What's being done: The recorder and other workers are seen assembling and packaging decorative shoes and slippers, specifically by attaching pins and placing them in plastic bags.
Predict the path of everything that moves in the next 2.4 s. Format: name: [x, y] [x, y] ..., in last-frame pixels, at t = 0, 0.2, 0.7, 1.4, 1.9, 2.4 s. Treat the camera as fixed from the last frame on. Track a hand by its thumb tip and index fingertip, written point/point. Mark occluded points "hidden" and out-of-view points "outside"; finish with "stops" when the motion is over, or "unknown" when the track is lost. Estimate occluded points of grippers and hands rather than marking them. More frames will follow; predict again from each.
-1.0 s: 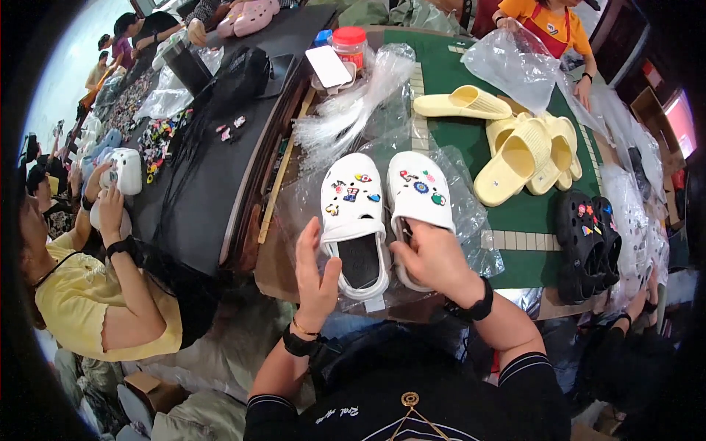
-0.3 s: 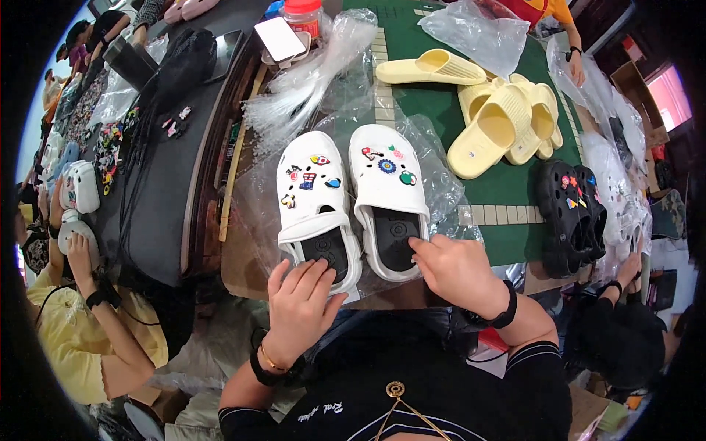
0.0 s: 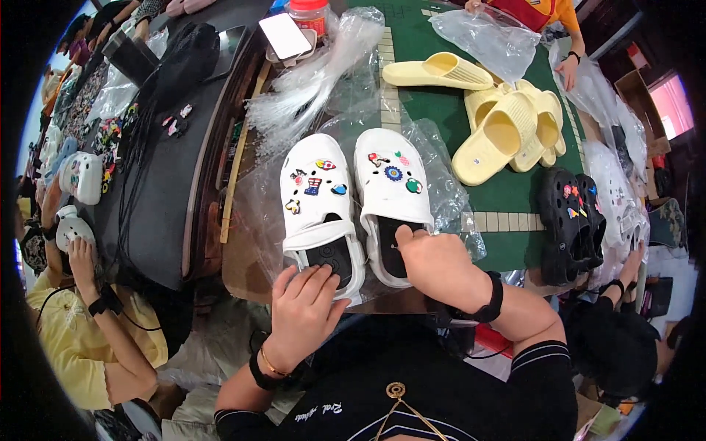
left hand: [342, 302]/[335, 280] [342, 304]/[337, 280] [338, 305]/[335, 280] [350, 299]/[334, 247] [340, 294]/[332, 233] [333, 301]/[336, 271]
right hand: [408, 250]/[413, 244] [405, 252]/[406, 243] [401, 247]/[404, 240] [415, 262]/[399, 241] [396, 245]/[389, 222] [403, 266]/[417, 260]

